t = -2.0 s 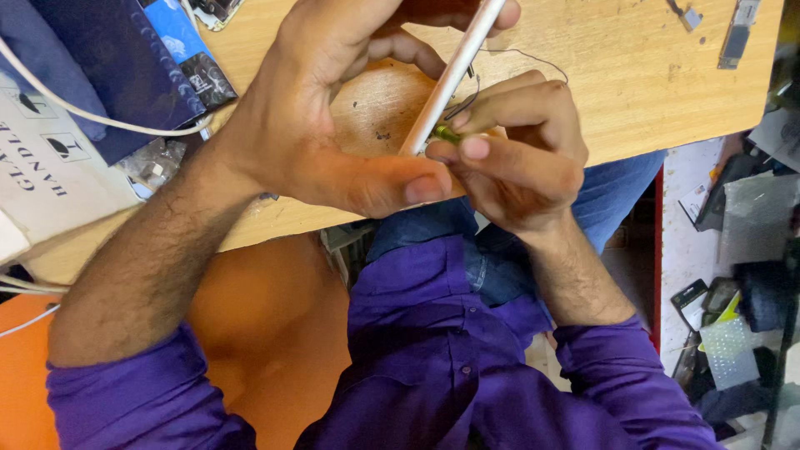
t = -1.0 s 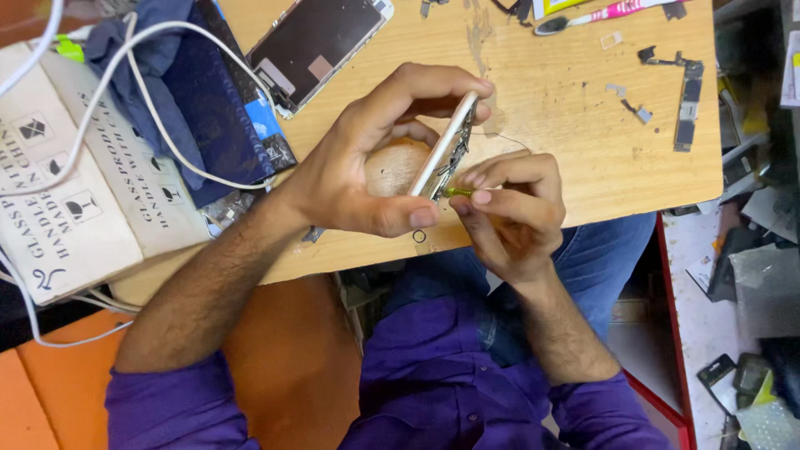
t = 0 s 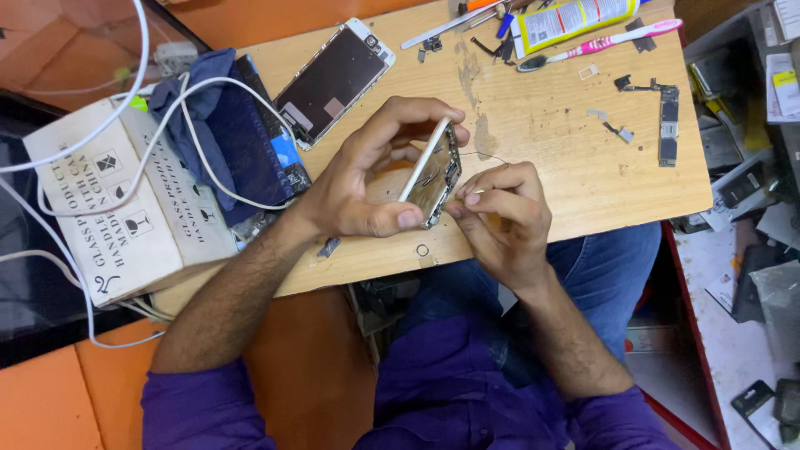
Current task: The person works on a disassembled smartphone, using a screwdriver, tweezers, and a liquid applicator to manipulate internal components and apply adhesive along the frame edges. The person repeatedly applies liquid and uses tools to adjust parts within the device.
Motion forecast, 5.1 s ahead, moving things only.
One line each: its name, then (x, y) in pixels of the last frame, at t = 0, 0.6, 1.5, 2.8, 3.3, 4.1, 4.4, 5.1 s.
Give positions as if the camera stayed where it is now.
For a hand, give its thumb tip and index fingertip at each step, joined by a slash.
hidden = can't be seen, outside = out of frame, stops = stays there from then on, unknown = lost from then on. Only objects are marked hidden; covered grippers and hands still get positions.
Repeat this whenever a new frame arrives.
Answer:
silver smartphone rear housing: (432, 174) (429, 167) (477, 200) (481, 206) (479, 206) stops
yellow-green precision screwdriver: (470, 195) (502, 193) (711, 148) (626, 224) (625, 216) (612, 233) (607, 241) (585, 265)
left hand: (414, 220)/(443, 123) (415, 210)/(440, 114) (428, 249)/(429, 167) (430, 266)/(436, 178) (429, 268)/(433, 177) (430, 257)/(437, 183) stops
right hand: (447, 196)/(473, 188) (489, 205)/(548, 184) (638, 173)/(699, 130) (592, 228)/(690, 230) (592, 226)/(698, 216) (582, 234)/(673, 239) (577, 238)/(662, 248) (561, 250)/(612, 267)

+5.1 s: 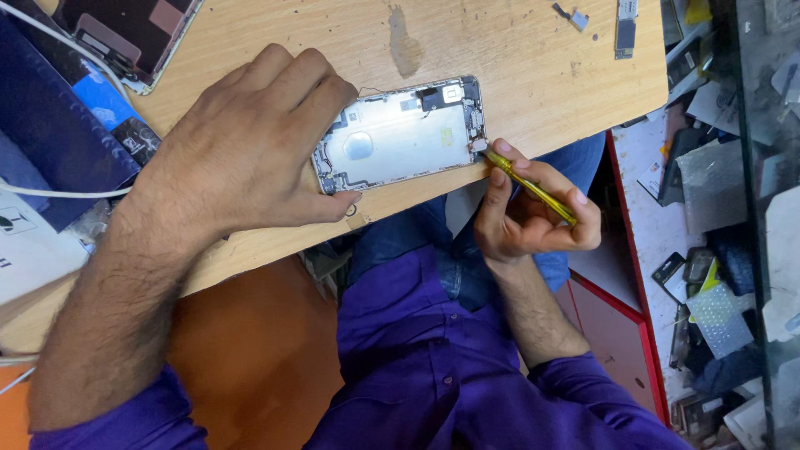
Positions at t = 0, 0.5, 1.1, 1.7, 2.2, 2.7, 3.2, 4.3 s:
yellow-green precision screwdriver: (531, 188) (492, 201) (483, 206) (513, 214) (605, 132) (754, 1) (595, 204) (605, 215)
needle-tip liquid applicator bottle: hidden hidden hidden hidden hidden (667, 9) (560, 188) (585, 158)
right hand: (503, 170)/(562, 190) (482, 178)/(501, 214) (471, 186)/(475, 222) (502, 217)/(545, 253) (540, 20)/outside (597, 22)/outside (540, 194)/(579, 172) (592, 177)/(581, 148)

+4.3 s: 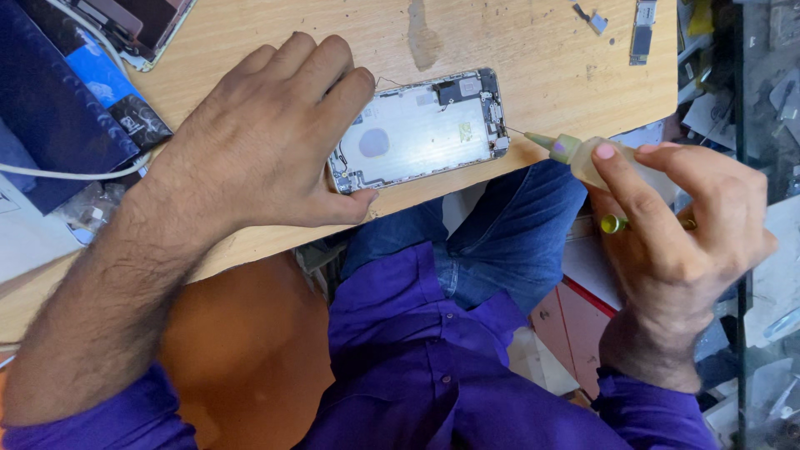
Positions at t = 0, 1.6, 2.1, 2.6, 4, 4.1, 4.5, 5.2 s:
yellow-green precision screwdriver: (620, 224) (773, 91) (684, 33) outside (482, 97) (513, 75) (498, 71) (464, 118)
needle-tip liquid applicator bottle: (602, 165) (708, 57) hidden hidden hidden hidden hidden hidden
right hand: (607, 184)/(602, 155) (728, 63)/outside unknown

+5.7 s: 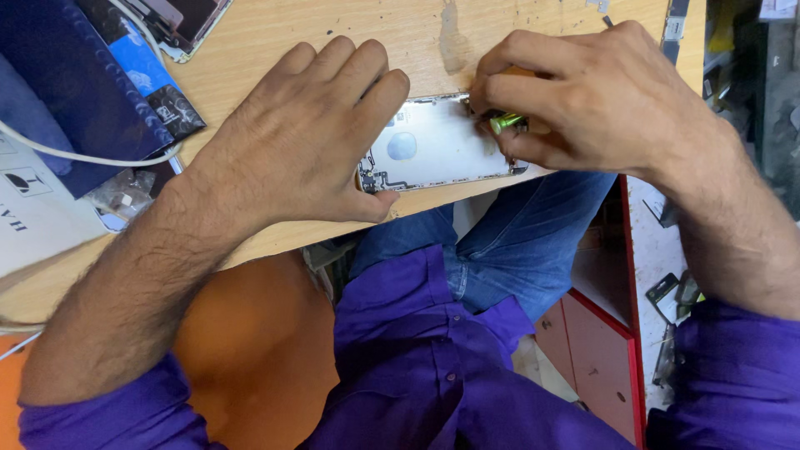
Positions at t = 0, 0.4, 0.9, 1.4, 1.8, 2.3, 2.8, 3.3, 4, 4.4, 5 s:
yellow-green precision screwdriver: (508, 121) (586, 112) (585, 115) (556, 92) (502, 87) (577, 87) (545, 89) (540, 85) (507, 98) (499, 88) (495, 109)
small black speaker module with wire: hidden (519, 100) (527, 103) (503, 99) (479, 103) (478, 108) (478, 108) (478, 108) (472, 112) (475, 112) (467, 120)
right hand: (501, 133)/(495, 101) (532, 116)/(542, 47) (555, 106)/(581, 14) (552, 99)/(510, 20) (526, 93)/(451, 39) (548, 113)/(550, 87) (520, 113)/(538, 86) (521, 105)/(541, 82) (504, 110)/(489, 87) (489, 124)/(486, 75) (496, 133)/(467, 103)

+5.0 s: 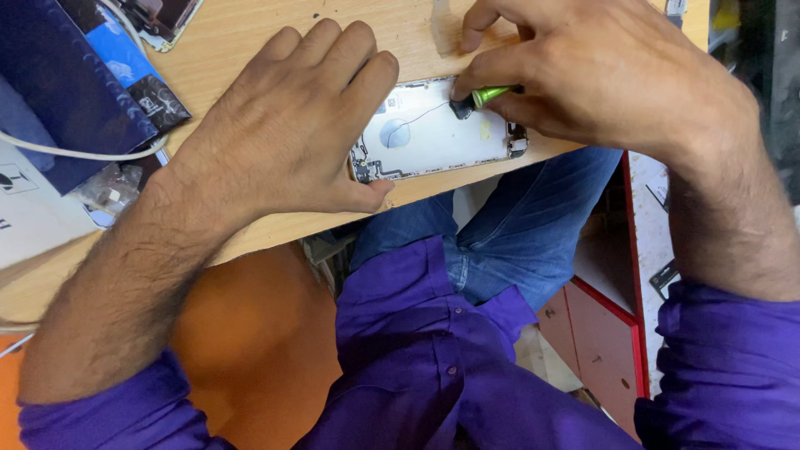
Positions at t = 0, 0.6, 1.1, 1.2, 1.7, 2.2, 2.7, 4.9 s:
yellow-green precision screwdriver: (492, 93) (566, 69) hidden hidden hidden (650, 95) (628, 187) hidden
small black speaker module with wire: (464, 105) (502, 106) outside hidden hidden hidden hidden hidden
left hand: (378, 179)/(370, 80) (374, 183)/(369, 78) (365, 181)/(371, 79) (366, 181)/(371, 82) (363, 181)/(367, 81) (369, 177)/(363, 83) (374, 189)/(364, 90) (379, 200)/(372, 81)
right hand: (493, 117)/(463, 87) (527, 102)/(505, 85) (510, 27)/(506, 22) (500, 26)/(499, 21) outside/(523, 3) (707, 59)/(669, 66) (619, 177)/(675, 163) outside

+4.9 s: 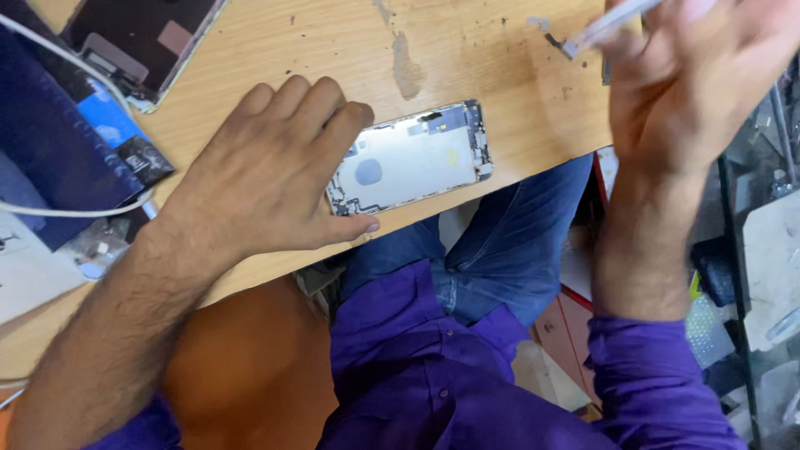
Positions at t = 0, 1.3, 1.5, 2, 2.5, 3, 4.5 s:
metal tweezers: (615, 20) (506, 229) (512, 230) (545, 213) (508, 218) (528, 216) (513, 217)
right hand: (662, 24)/outside (480, 202)/(517, 219) (485, 205)/(514, 223) (511, 190)/(548, 195) (490, 194)/(519, 207) (504, 198)/(541, 201) (491, 198)/(520, 206)

